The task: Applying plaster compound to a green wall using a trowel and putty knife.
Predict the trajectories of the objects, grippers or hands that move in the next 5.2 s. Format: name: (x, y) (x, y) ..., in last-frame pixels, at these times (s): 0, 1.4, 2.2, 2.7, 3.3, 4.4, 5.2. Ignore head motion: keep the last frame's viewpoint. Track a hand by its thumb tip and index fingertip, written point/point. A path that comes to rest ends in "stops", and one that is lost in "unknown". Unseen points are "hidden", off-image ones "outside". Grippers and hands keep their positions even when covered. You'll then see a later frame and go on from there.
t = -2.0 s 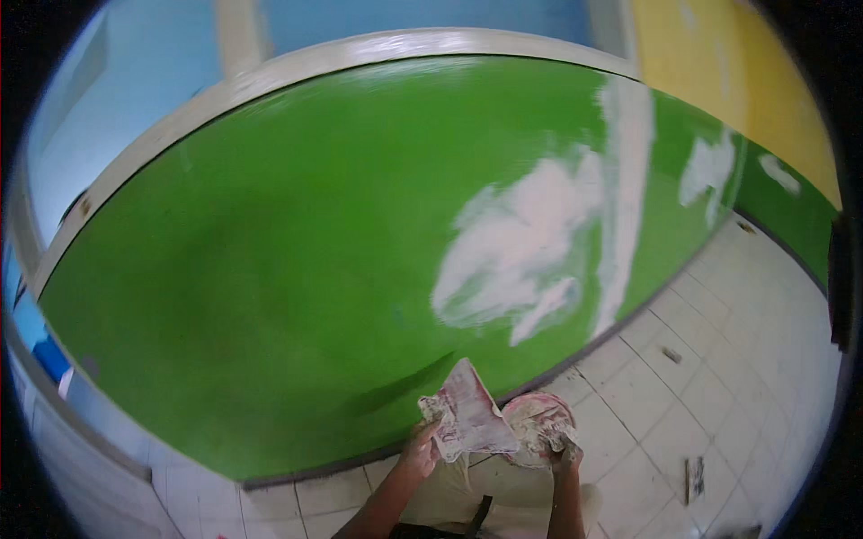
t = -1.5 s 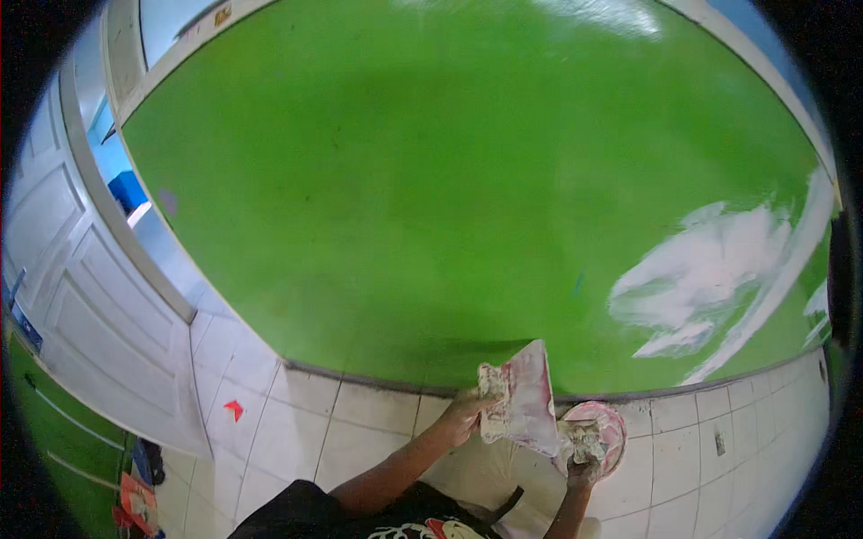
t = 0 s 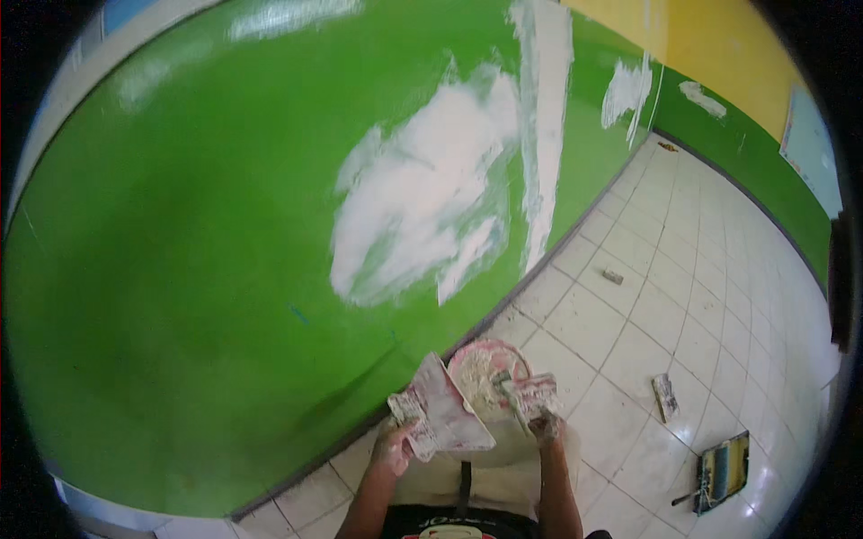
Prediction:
wide plaster-covered scraper: (440, 411) (441, 387) (444, 383) (448, 380) (462, 387) (467, 394) (500, 358)
small red putty knife: (534, 396) (502, 341) (498, 332) (504, 333) (512, 347) (567, 355) (565, 348)
left hand: (416, 420)/(417, 407) (424, 402)/(424, 394) (426, 403)/(427, 395) (429, 402)/(433, 389) (442, 401)/(443, 392) (445, 402)/(444, 390) (480, 363)/(479, 355)
right hand: (545, 406)/(542, 413) (510, 360)/(509, 362) (510, 357)/(505, 353) (505, 355)/(499, 350) (492, 362)/(486, 357) (586, 361)/(580, 361) (579, 361)/(576, 357)

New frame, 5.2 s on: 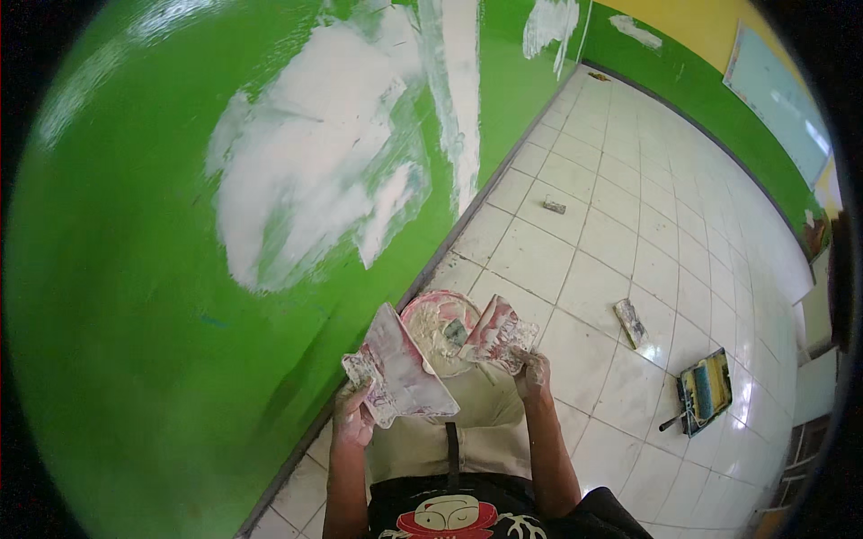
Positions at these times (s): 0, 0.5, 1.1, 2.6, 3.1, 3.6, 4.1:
wide plaster-covered scraper: (398, 371) (430, 330) (484, 275) (441, 274) (489, 271) (598, 211) (612, 142)
small red putty knife: (500, 336) (511, 312) (524, 251) (462, 248) (512, 252) (617, 201) (628, 135)
pink plaster bucket with stirring tool: (442, 331) (442, 331) (442, 331) (436, 377) (465, 359) (558, 307) (591, 231)
left hand: (369, 381)/(372, 368) (402, 342)/(404, 334) (463, 293)/(473, 293) (416, 284)/(421, 282) (467, 276)/(470, 275) (582, 209)/(581, 214) (596, 135)/(596, 141)
right hand: (519, 352)/(514, 346) (540, 337)/(529, 326) (514, 306)/(514, 302) (470, 348)/(471, 350) (511, 329)/(507, 319) (607, 293)/(604, 285) (634, 244)/(630, 243)

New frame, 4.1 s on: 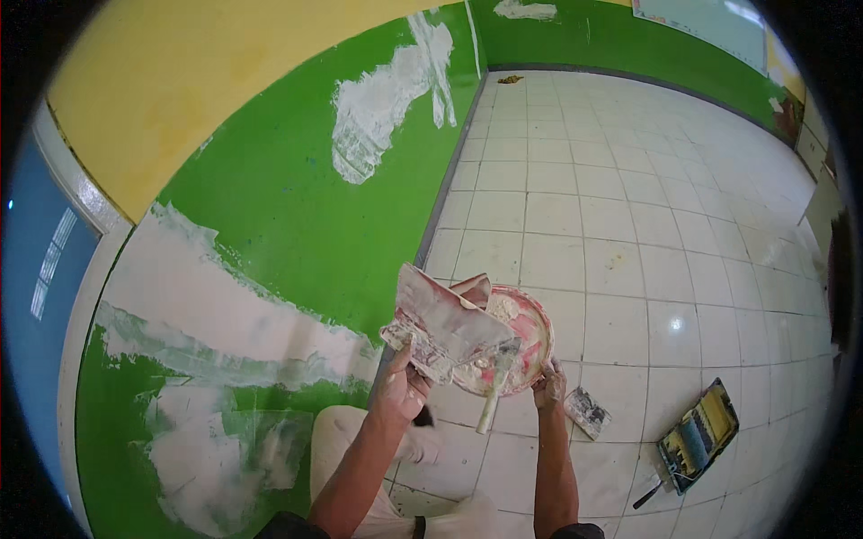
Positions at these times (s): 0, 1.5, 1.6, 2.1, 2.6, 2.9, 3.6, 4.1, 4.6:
wide plaster-covered scraper: (442, 325) (460, 71) (472, 57) (477, 69) (478, 83) (482, 102) (486, 117) (495, 129) (510, 114)
small red putty knife: (473, 290) (482, 62) (489, 51) (491, 65) (487, 78) (491, 95) (495, 109) (505, 107) (515, 105)
pink plaster bucket with stirring tool: (502, 342) (510, 72) (519, 62) (520, 66) (513, 87) (515, 107) (518, 123) stops
left hand: (409, 342)/(419, 336) (433, 70)/(436, 81) (450, 52)/(453, 64) (464, 66)/(470, 76) (468, 81)/(471, 88) (474, 102)/(477, 108) (480, 118)/(484, 121) (486, 131)/(489, 135) (499, 118)/(503, 122)
right hand: (543, 364)/(546, 353) (571, 147)/(567, 149) (577, 127)/(573, 131) (569, 117)/(566, 124) (555, 130)/(552, 134) (553, 143)/(550, 148) (550, 153)/(545, 156) (552, 151)/(552, 154) (529, 111)/(522, 112)

